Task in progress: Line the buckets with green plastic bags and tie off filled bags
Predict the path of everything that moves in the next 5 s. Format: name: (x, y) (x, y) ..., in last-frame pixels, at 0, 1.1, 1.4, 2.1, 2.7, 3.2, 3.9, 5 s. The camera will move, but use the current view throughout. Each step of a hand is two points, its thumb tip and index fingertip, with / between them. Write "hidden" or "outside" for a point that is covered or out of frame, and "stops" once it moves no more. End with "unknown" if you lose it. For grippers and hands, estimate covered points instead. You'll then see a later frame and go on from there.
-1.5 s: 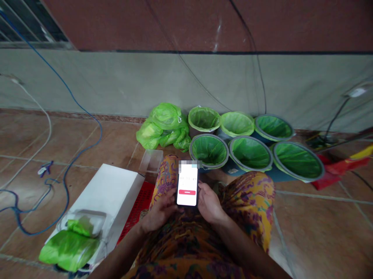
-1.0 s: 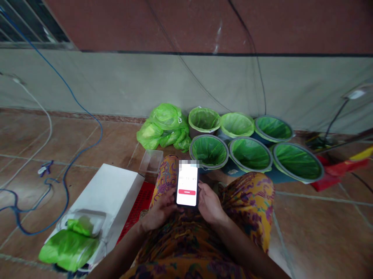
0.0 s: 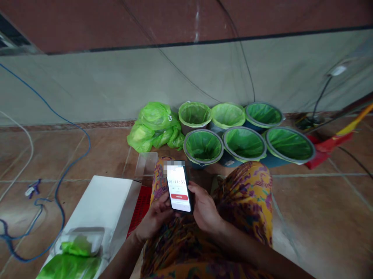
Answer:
left hand: (178, 212)/(181, 189) (173, 215)/(178, 198) (174, 215)/(180, 196) (180, 213)/(184, 190) stops
right hand: (188, 186)/(184, 183) (181, 186)/(176, 185) unknown

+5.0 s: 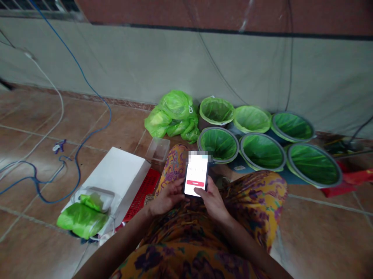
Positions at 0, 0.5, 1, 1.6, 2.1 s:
right hand: (194, 188)/(197, 175) (195, 187)/(197, 175) (195, 185)/(197, 176) (194, 185)/(197, 175) (205, 177)/(198, 174)

